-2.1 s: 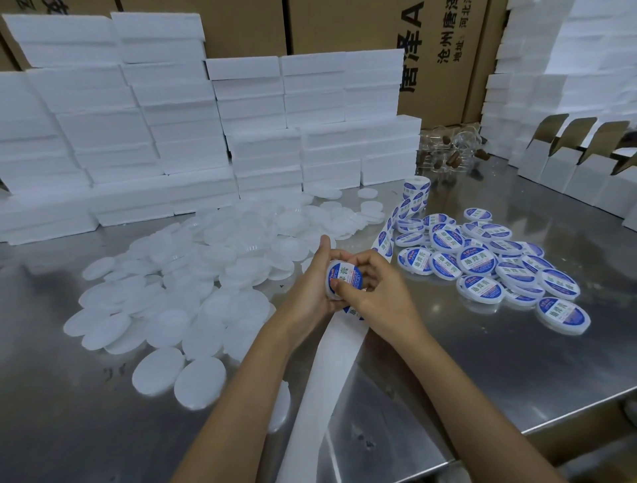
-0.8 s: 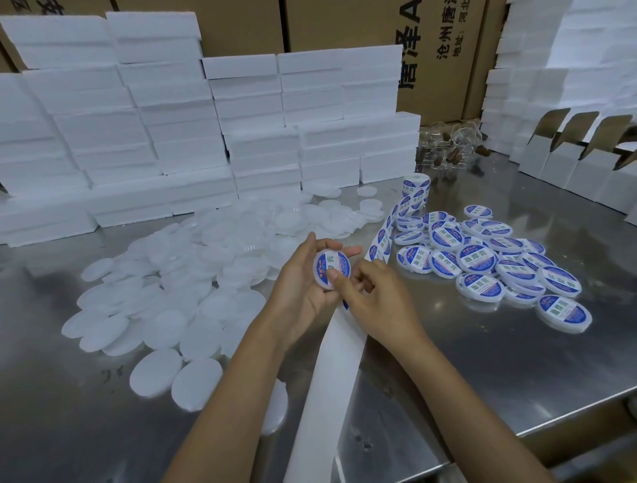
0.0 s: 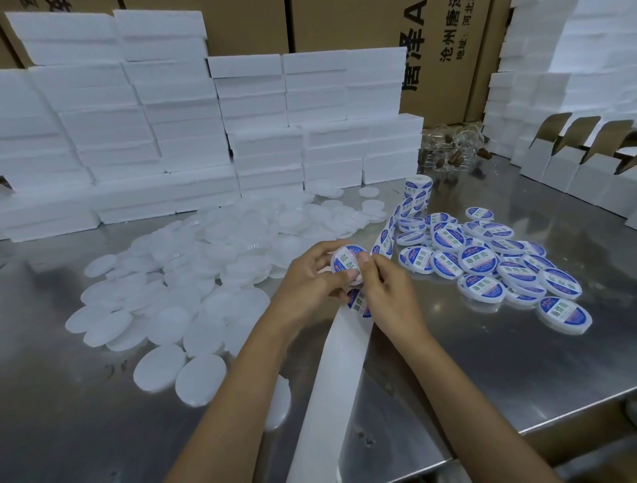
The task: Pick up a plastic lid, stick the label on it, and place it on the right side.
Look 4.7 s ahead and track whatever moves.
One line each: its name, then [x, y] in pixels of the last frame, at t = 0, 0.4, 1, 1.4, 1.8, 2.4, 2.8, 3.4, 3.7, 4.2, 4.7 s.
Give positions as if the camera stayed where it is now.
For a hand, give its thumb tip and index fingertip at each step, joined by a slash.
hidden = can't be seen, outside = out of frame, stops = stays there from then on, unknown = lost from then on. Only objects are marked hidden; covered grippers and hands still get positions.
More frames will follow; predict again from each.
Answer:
round plastic lid: [349, 264] [347, 271] [349, 253] [345, 254] [354, 265] [348, 261] [356, 265] [348, 259] [347, 257] [444, 228] [453, 232]
left hand: [356, 272]/[353, 247] [344, 242]/[337, 259] [360, 266]/[354, 232] [336, 240]/[349, 238] [356, 257]/[362, 246] [338, 243]/[352, 240] [360, 279]/[362, 243] [337, 248]/[341, 238] [334, 248]/[339, 236] [332, 240]/[333, 237] [314, 243]/[322, 239]
right hand: [362, 252]/[362, 282] [365, 249]/[347, 275] [363, 250]/[352, 275] [351, 251]/[363, 283] [373, 249]/[372, 285] [361, 251]/[365, 285] [373, 246]/[368, 282] [362, 254]/[362, 275] [361, 250]/[361, 284] [454, 230]/[435, 247] [460, 229]/[439, 238]

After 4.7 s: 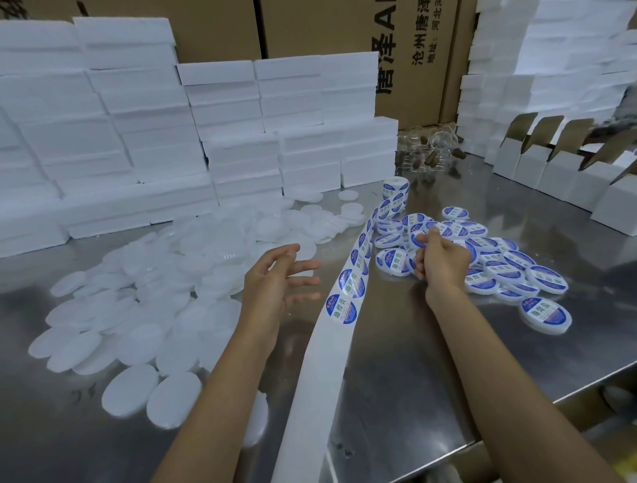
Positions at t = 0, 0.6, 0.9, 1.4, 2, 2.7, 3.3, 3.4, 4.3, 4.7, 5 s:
round plastic lid: [427, 234] [458, 254] stops
round plastic lid: hidden [297, 272] [293, 275] [295, 260] [282, 271] [293, 281] [295, 280] [295, 281] [325, 280] [323, 280] [320, 275]
strip of blue labels: [339, 318] [339, 318] [339, 318] [339, 318] [302, 326] [296, 339] [290, 318] [284, 319] [314, 332] stops
left hand: [289, 251]/[298, 247] [249, 269]/[259, 252] [258, 268]/[265, 254] [297, 259]/[301, 249] [293, 270]/[292, 247] [301, 262]/[306, 256] [295, 258]/[308, 259] [297, 259]/[307, 262] [317, 258]/[334, 256] stops
right hand: [434, 230]/[415, 240] [293, 275]/[297, 261] [303, 264]/[304, 267] [321, 251]/[318, 252] [319, 314]/[315, 297] [310, 329]/[303, 306] [312, 291]/[316, 279] [321, 282]/[329, 267] [316, 285]/[324, 269] [315, 282]/[333, 257] [314, 278]/[339, 262]

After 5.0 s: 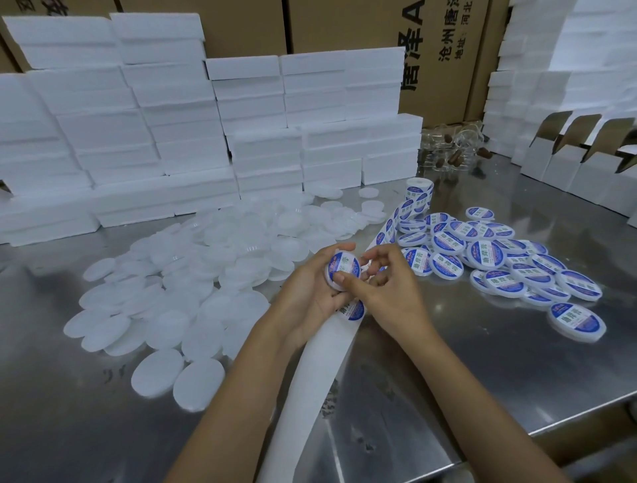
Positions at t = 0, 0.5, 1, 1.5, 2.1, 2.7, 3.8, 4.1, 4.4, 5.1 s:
round plastic lid: [342, 270] [345, 272] [355, 274] [348, 269] [353, 270] [350, 265] [456, 230] [462, 233] [459, 254] [449, 310]
left hand: [337, 252]/[356, 251] [347, 252]/[365, 255] [334, 238]/[373, 255] [344, 259]/[353, 257] [351, 262]/[346, 253] [342, 250]/[328, 260] [321, 252]/[314, 233] [306, 263]/[309, 242] [301, 271]/[311, 256] [290, 272]/[304, 258]
right hand: [336, 273]/[362, 258] [359, 257]/[365, 287] [354, 258]/[379, 291] [365, 250]/[364, 280] [372, 255]/[365, 270] [365, 257]/[369, 288] [452, 237]/[432, 243] [453, 235]/[432, 239] [409, 240]/[400, 253] [316, 250]/[321, 239]

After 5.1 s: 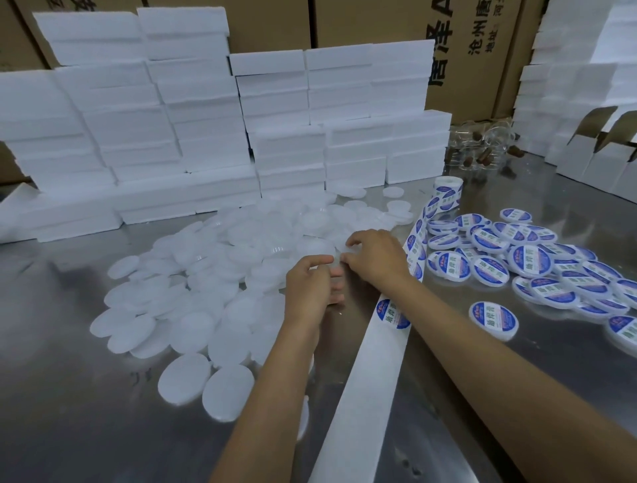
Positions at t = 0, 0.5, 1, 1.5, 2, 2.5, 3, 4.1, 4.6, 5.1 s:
round plastic lid: [347, 249] [349, 257] [336, 267] [341, 267] [349, 271] [350, 276] [373, 277] [375, 279] [381, 281] [370, 270]
strip of blue labels: [390, 323] [390, 323] [372, 323] [367, 331] [363, 319] [400, 330] stops
left hand: [319, 275]/[332, 260] [345, 243]/[337, 231] [338, 259]/[344, 242] [351, 263]/[349, 242] [341, 246]/[360, 252] [353, 257]/[361, 259] [360, 255]/[380, 260] [359, 250]/[386, 261] [370, 250]/[398, 266] [350, 238]/[383, 250]
right hand: [343, 251]/[348, 240] [361, 245]/[351, 245] [371, 307]/[374, 294] [358, 315]/[361, 298] [363, 287]/[369, 282] [374, 278]/[380, 267] [368, 280]/[382, 270] [386, 263]/[395, 290] [396, 263]/[394, 289] [369, 269]/[396, 300]

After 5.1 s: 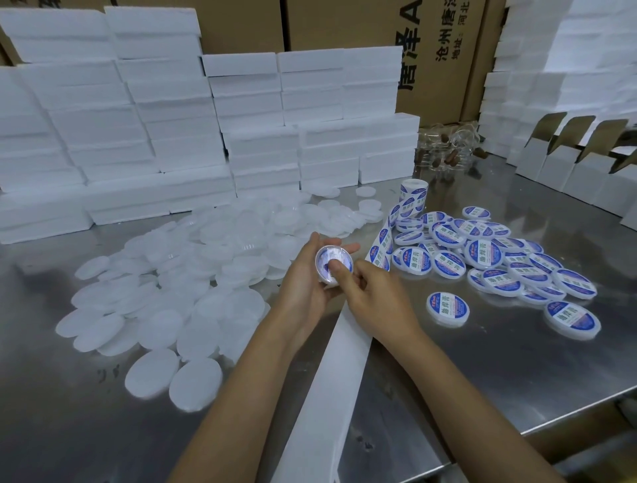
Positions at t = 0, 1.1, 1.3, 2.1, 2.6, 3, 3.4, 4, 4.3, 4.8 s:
round plastic lid: [333, 264] [343, 252] [409, 216] [436, 253] [453, 275] stops
round plastic lid: hidden hidden hidden hidden hidden [296, 248] [295, 241] [301, 262] [302, 266] [311, 273]
strip of blue labels: [352, 321] [352, 321] [352, 321] [352, 321] [352, 321] [352, 321] [352, 321] [330, 315] [317, 321] [315, 313]
left hand: [314, 234]/[346, 245] [359, 268]/[345, 230] [350, 262]/[331, 228] [324, 268]/[330, 259] [244, 263]/[259, 250] [252, 258]/[268, 244] [295, 238]/[295, 226] [302, 271]/[309, 245] [302, 273]/[309, 248] [312, 273]/[327, 260]
right hand: [333, 263]/[359, 292] [359, 251]/[353, 282] [421, 221]/[401, 249] [453, 226]/[453, 260] [316, 256]/[310, 242] [308, 249]/[305, 258] [304, 241]/[298, 239] [336, 304]/[340, 285] [321, 309]/[324, 298] [328, 290]/[331, 281]

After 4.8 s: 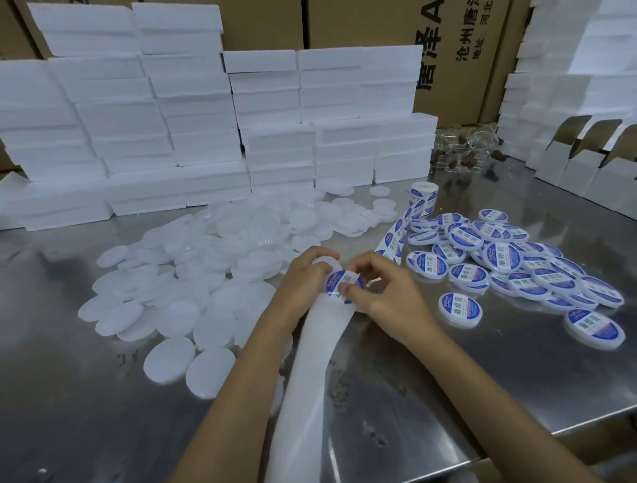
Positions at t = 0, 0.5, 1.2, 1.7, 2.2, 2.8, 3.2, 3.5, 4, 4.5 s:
round plastic lid: [325, 269] [321, 265] [333, 262] [328, 261] [337, 262] [341, 262] [332, 257] [336, 255] [359, 242] [487, 227]
strip of blue labels: [333, 307] [412, 296] stops
left hand: [326, 269]/[342, 257] [312, 252]/[334, 252] [313, 235]/[339, 246] [306, 235]/[336, 244] [317, 236]/[349, 246] [322, 231]/[351, 239] [321, 233]/[343, 240] [337, 243]/[345, 237] [311, 224]/[329, 231] [312, 240]/[324, 235]
right hand: [342, 286]/[346, 277] [326, 266]/[335, 252] [328, 265]/[337, 251] [322, 267]/[354, 242] [355, 247]/[360, 272] [356, 242]/[357, 271] [331, 259]/[351, 273] [351, 247]/[359, 272] [374, 231]/[378, 265] [495, 217]/[473, 232]

